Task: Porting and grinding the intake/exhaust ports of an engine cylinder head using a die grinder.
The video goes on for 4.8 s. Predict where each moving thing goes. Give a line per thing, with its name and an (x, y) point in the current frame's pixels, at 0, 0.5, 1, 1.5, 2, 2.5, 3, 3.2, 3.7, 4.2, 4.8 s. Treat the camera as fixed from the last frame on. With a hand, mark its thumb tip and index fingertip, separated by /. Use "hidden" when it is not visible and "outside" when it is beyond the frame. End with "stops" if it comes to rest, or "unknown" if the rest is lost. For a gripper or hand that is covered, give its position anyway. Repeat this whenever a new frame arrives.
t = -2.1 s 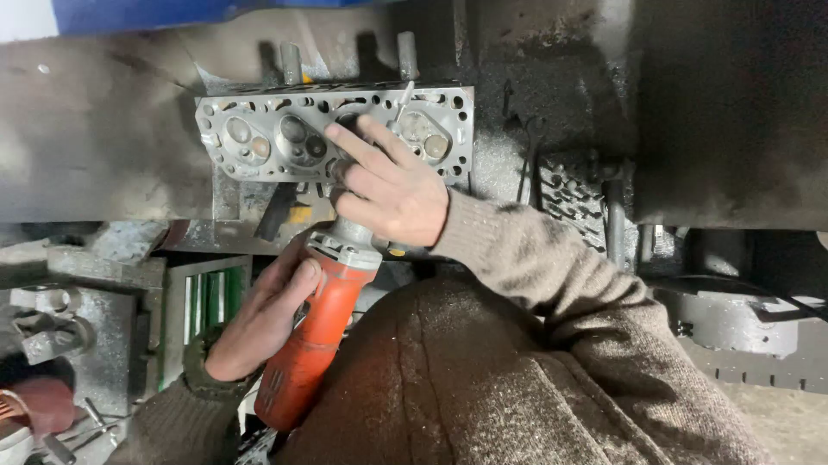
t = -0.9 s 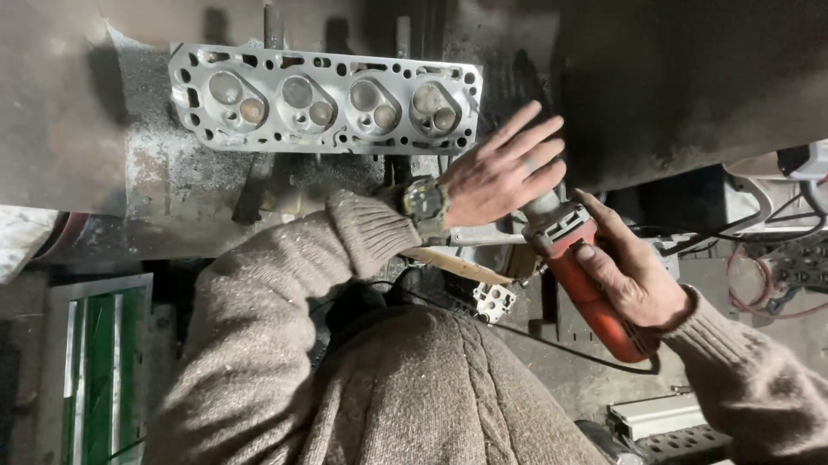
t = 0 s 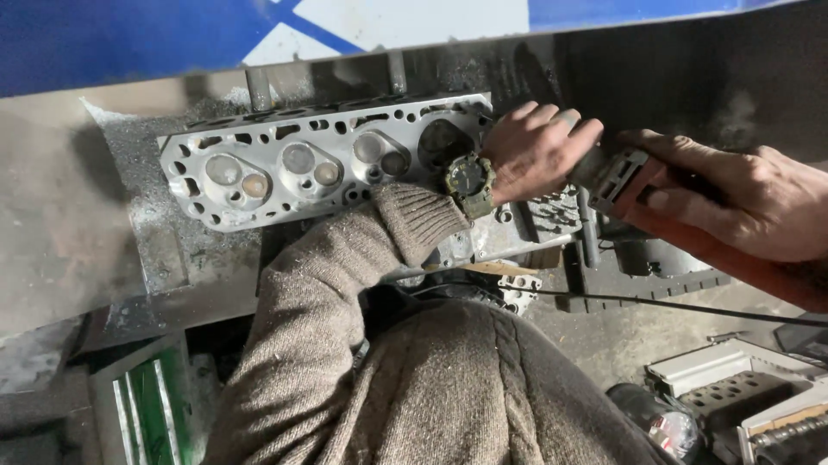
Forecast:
orange-red electric die grinder: (639, 191) (637, 189) (618, 230) (611, 243) (599, 248) (582, 251) (584, 252) (581, 255) (577, 261) (585, 254) (583, 250)
left hand: (586, 125)/(583, 129) (593, 122)/(590, 120) (587, 161)/(564, 165) (590, 178)/(562, 179) (576, 176)/(553, 186) (572, 187)/(544, 190) (567, 190)/(546, 189) (569, 191)/(541, 191) (569, 192)/(536, 194) (572, 185)/(541, 194) (564, 178)/(531, 191)
right hand: (667, 203)/(642, 135) (668, 194)/(638, 128) (643, 238)/(623, 173) (634, 253)/(621, 190) (622, 257)/(609, 198) (601, 263)/(595, 202) (607, 257)/(597, 201) (606, 263)/(594, 208) (603, 267)/(590, 213) (612, 263)/(598, 205) (609, 260)/(594, 204)

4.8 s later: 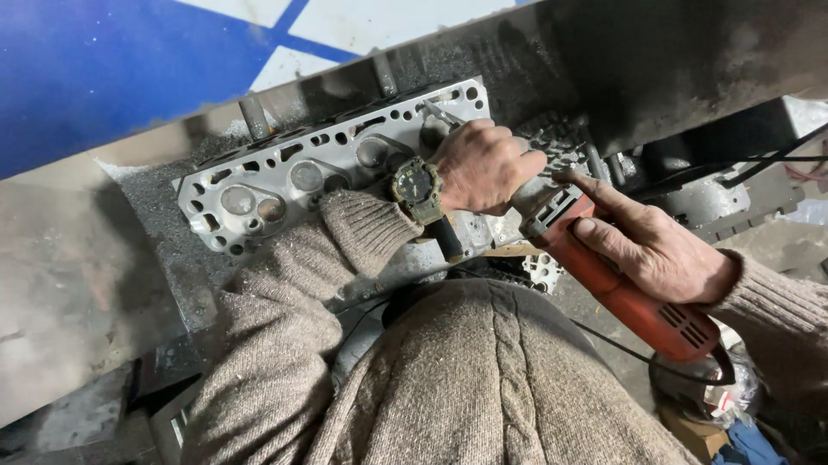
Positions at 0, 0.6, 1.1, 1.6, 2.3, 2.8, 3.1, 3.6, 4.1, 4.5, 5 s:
orange-red electric die grinder: (567, 225) (568, 219) (576, 237) (555, 255) (534, 282) (529, 297) (532, 297) (553, 290) (568, 270) (581, 251) (588, 249)
left hand: (537, 154)/(506, 172) (539, 146)/(514, 162) (557, 171)/(532, 174) (545, 190)/(528, 188) (529, 224)/(507, 217) (485, 240)/(487, 237) (489, 243)/(496, 235) (521, 230)/(515, 225) (539, 205)/(527, 208) (561, 198)/(530, 198) (545, 190)/(535, 198)
right hand: (592, 232)/(572, 175) (589, 226)/(574, 162) (594, 248)/(580, 185) (568, 260)/(561, 202) (545, 287)/(538, 236) (547, 292)/(528, 251) (549, 293)/(533, 245) (559, 289)/(547, 234) (575, 271)/(559, 219) (598, 260)/(579, 203) (604, 257)/(583, 202)

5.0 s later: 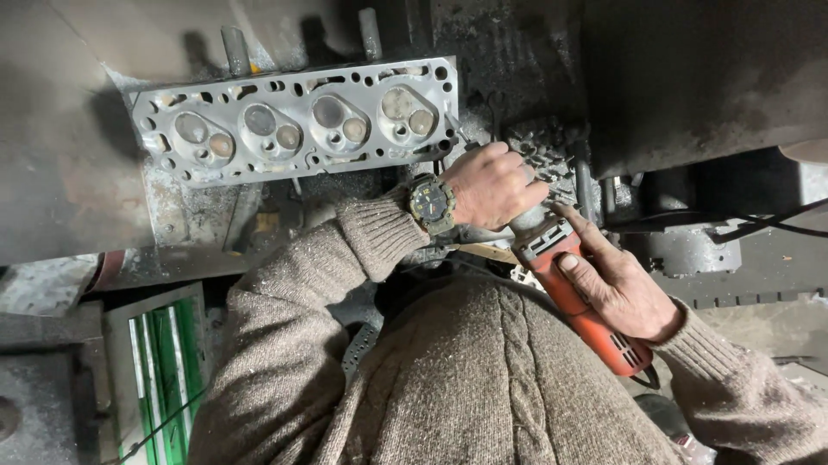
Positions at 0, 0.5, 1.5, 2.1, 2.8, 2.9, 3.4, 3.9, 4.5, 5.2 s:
orange-red electric die grinder: (555, 256) (530, 276) (503, 292) (565, 226) (590, 177) (589, 180) (582, 226) (555, 251) (541, 271) (520, 281)
left hand: (531, 187)/(519, 192) (518, 213)/(510, 206) (515, 238)/(493, 223) (521, 159)/(529, 154) (532, 125)/(542, 119) (528, 131)/(542, 124) (532, 158)/(543, 155) (531, 192)/(516, 193) (524, 200)/(507, 205) (517, 214)/(542, 205)
right hand: (566, 267)/(564, 208) (541, 284)/(541, 228) (509, 306)/(519, 249) (566, 238)/(562, 177) (609, 180)/(575, 126) (610, 189)/(579, 126) (598, 237)/(588, 175) (575, 267)/(569, 212) (554, 285)/(562, 221) (536, 295)/(542, 240)

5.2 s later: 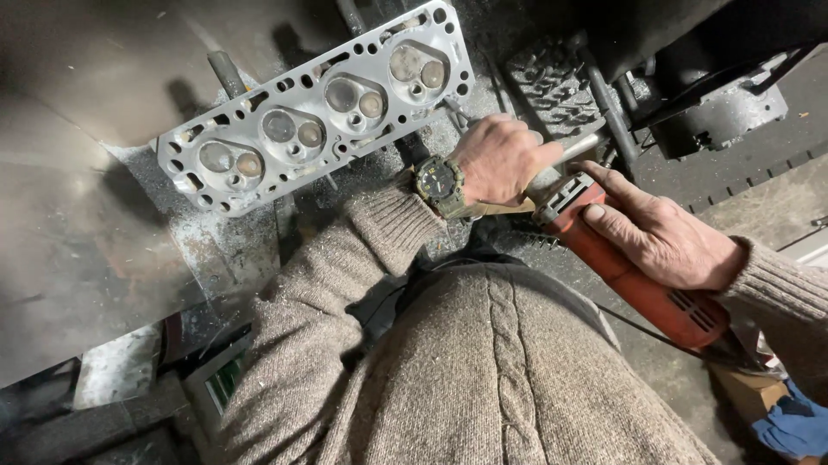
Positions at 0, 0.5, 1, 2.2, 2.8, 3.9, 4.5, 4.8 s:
orange-red electric die grinder: (578, 212) (564, 220) (556, 225) (606, 117) (621, 139) (597, 201) (577, 213) (598, 198)
left hand: (554, 148)/(576, 131) (550, 181)/(525, 165) (547, 194)/(512, 174) (533, 84)/(542, 78) (565, 95)/(557, 107) (575, 153)/(567, 133) (564, 170)/(533, 161) (579, 154)/(570, 127)
right hand: (603, 217)/(587, 165) (585, 226)/(569, 182) (576, 228)/(556, 184) (638, 121)/(601, 72) (648, 150)/(615, 92) (618, 204)/(603, 156) (598, 218)/(589, 171) (620, 198)/(602, 148)

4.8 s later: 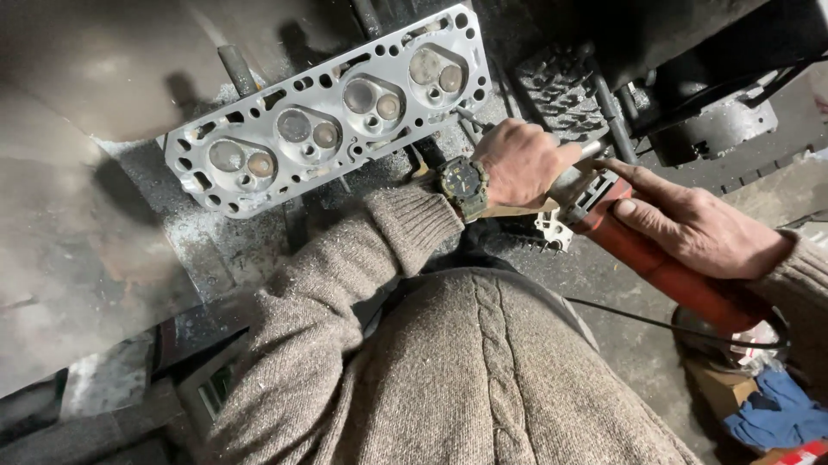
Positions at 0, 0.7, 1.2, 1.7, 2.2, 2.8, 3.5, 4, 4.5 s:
orange-red electric die grinder: (605, 209) (636, 134) (645, 133) (642, 154) (641, 163) (645, 157) (600, 245) (599, 215) (465, 196)
left hand: (586, 165)/(576, 139) (568, 95)/(574, 86) (578, 92)/(577, 96) (598, 123)/(575, 120) (589, 108)/(582, 112) (578, 106)/(583, 100) (577, 162)/(574, 172) (552, 221)/(570, 172) (466, 206)/(434, 155)
right hand: (630, 211)/(609, 160) (669, 139)/(628, 106) (678, 136)/(645, 113) (671, 153)/(639, 107) (670, 167)/(644, 110) (671, 165)/(640, 103) (588, 277)/(573, 205) (592, 236)/(601, 164) (468, 213)/(483, 143)

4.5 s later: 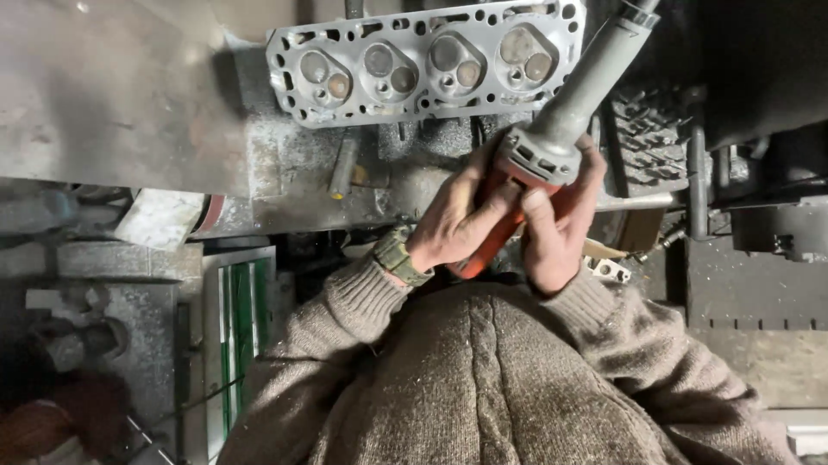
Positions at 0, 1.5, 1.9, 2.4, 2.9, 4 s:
orange-red electric die grinder: (533, 173) (336, 287) (306, 308) (297, 306) (300, 299) (313, 304)
left hand: (530, 179)/(522, 126) (303, 273)/(338, 260) (263, 316)/(277, 297) (265, 307)/(287, 303) (264, 300)/(287, 297) (274, 307)/(318, 315)
right hand: (528, 187)/(575, 128) (356, 221)/(374, 222) (290, 247)/(299, 239) (274, 246)/(282, 236) (281, 236)/(277, 228) (282, 240)/(276, 241)

